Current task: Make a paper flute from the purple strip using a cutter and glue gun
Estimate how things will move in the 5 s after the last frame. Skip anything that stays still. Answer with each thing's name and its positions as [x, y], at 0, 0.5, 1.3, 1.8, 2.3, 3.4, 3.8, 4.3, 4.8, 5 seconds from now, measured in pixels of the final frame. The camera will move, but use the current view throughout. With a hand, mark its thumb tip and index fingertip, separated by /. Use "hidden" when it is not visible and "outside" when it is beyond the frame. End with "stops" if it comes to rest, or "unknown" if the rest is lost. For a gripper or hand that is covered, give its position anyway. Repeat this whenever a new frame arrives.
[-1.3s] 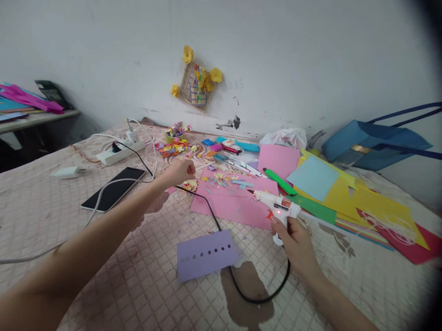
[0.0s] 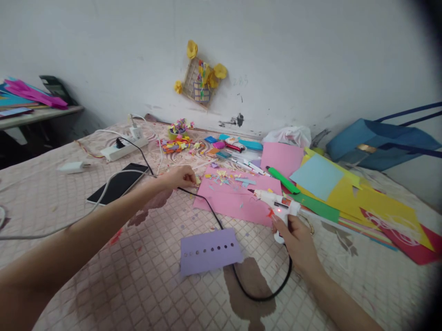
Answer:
white hot glue gun: [279, 205] [279, 206] [279, 205] [278, 205] [269, 208] [284, 203] [282, 205] [269, 208] stops
left hand: [196, 186]/[194, 185] [195, 187]/[197, 193] [192, 179]/[187, 179] [180, 171]/[179, 168] [199, 187]/[199, 187] [241, 220]/[246, 205] [209, 187]/[209, 190] [213, 220]/[211, 224] [216, 222]/[214, 226] [213, 214]/[211, 222]
right hand: [274, 218]/[275, 225] [274, 218]/[275, 226] [276, 218]/[276, 227] [275, 216]/[277, 226] [268, 220]/[269, 216] [281, 213]/[280, 223] [279, 214]/[278, 221] [267, 221]/[268, 212] [273, 224]/[273, 211] [275, 226]/[277, 213]

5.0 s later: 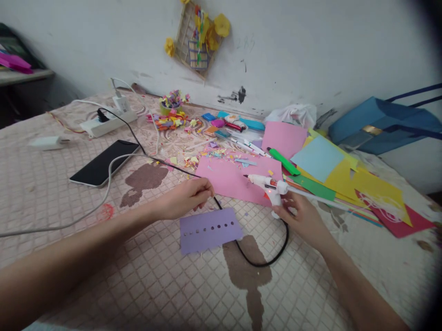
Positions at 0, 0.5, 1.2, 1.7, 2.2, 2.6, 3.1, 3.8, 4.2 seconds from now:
purple paper strip with holes: [210, 231] [212, 230] [208, 231] [206, 231] [209, 233] [212, 227] [214, 229] [214, 222] [214, 225]
left hand: [213, 194]/[210, 202] [209, 253]/[211, 229] [204, 223]/[207, 210] [202, 215]/[204, 213] [204, 216]/[207, 215] [217, 247]/[217, 216] [209, 243]/[219, 219] [208, 228]/[212, 223] [209, 237]/[208, 236]
right hand: [274, 206]/[277, 194] [250, 244]/[247, 233] [227, 238]/[226, 237] [226, 238]/[217, 237] [223, 245]/[218, 217] [223, 241]/[218, 212] [225, 237]/[220, 216] [224, 228]/[221, 217] [223, 233]/[226, 237]

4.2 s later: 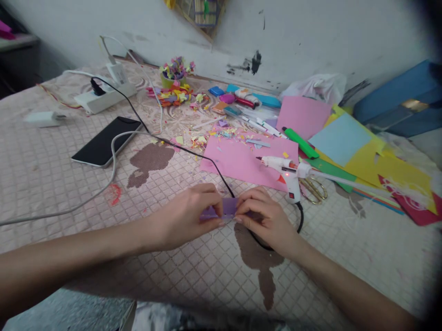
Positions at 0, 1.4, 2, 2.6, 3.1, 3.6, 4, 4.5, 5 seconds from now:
left hand: [221, 220]/[220, 219] [210, 218]/[203, 222] [223, 222]/[216, 221] [222, 218]/[219, 213] [226, 219]/[227, 199] [222, 214]/[225, 207] [223, 214]/[230, 211] [218, 213]/[221, 211] [219, 211]/[220, 208]
right hand: [235, 216]/[239, 220] [239, 216]/[247, 223] [238, 216]/[247, 224] [232, 222]/[227, 196] [231, 220]/[227, 199] [234, 212]/[232, 206] [236, 210]/[232, 212] [236, 209]/[233, 210] [235, 207]/[230, 208]

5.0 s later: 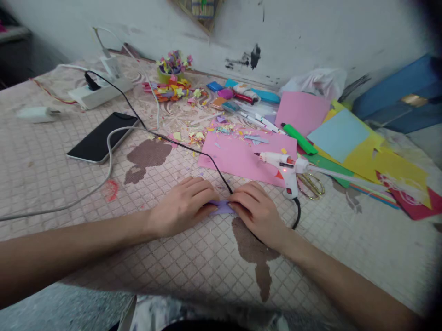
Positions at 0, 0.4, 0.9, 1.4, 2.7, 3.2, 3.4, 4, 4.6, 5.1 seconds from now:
left hand: [217, 207]/[218, 203] [219, 200]/[214, 204] [212, 212]/[213, 210] [215, 219]/[218, 206] [219, 205]/[221, 201] [218, 208]/[218, 210] [219, 214]/[219, 211] [216, 212]/[213, 211] [215, 208]/[211, 205] [215, 206]/[212, 204]
right hand: [233, 202]/[227, 204] [231, 202]/[225, 200] [231, 205]/[231, 212] [230, 207]/[229, 213] [230, 203]/[226, 209] [235, 208]/[227, 210] [234, 208]/[230, 213] [233, 214]/[227, 206] [235, 210]/[228, 198] [235, 208]/[231, 202]

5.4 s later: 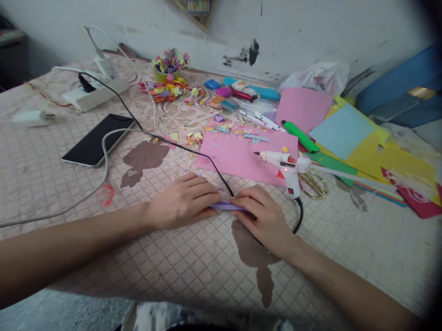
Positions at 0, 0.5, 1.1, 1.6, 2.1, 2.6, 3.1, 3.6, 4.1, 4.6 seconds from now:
purple paper strip with holes: [222, 207] [225, 201] [223, 200] [223, 199] [222, 198] [223, 197] [223, 199] stops
left hand: [219, 212]/[221, 200] [214, 205]/[220, 201] [215, 203]/[220, 196] [212, 200]/[218, 195] [215, 201]/[221, 192] [215, 200]/[221, 190] [215, 204]/[222, 194] [216, 203]/[222, 201] [216, 200]/[226, 195] [217, 200]/[223, 201]
right hand: [234, 210]/[230, 205] [236, 208]/[235, 195] [238, 205]/[232, 197] [234, 207]/[234, 192] [235, 205]/[231, 198] [237, 204]/[232, 197] [235, 204]/[233, 197] [234, 206]/[232, 199] [236, 207]/[229, 202] [233, 210]/[232, 196]

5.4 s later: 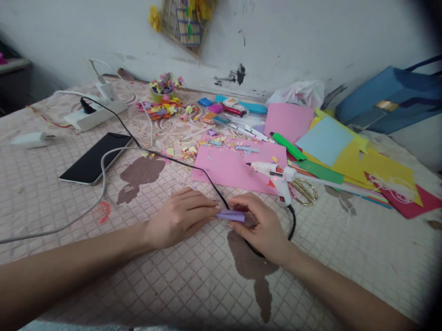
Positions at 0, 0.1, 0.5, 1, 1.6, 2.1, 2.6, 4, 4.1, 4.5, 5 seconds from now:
purple paper strip with holes: [222, 215] [223, 214] [224, 213] [221, 214] [216, 207] [217, 205] [219, 211] [220, 210] [218, 217] [210, 227] [215, 230]
left hand: [213, 218]/[223, 212] [211, 218]/[222, 212] [208, 218]/[221, 211] [213, 218]/[220, 210] [211, 207]/[215, 203] [212, 208]/[210, 208] [213, 208]/[216, 201] [214, 212]/[214, 212] [215, 212]/[215, 213] [218, 214]/[222, 228] [219, 223]/[223, 233]
right hand: [230, 221]/[229, 203] [231, 222]/[232, 204] [236, 219]/[231, 214] [234, 218]/[229, 212] [235, 213]/[232, 206] [233, 215]/[232, 203] [229, 216]/[228, 211] [235, 210]/[232, 204] [236, 211]/[231, 207] [237, 217]/[232, 214] [232, 224]/[228, 212]

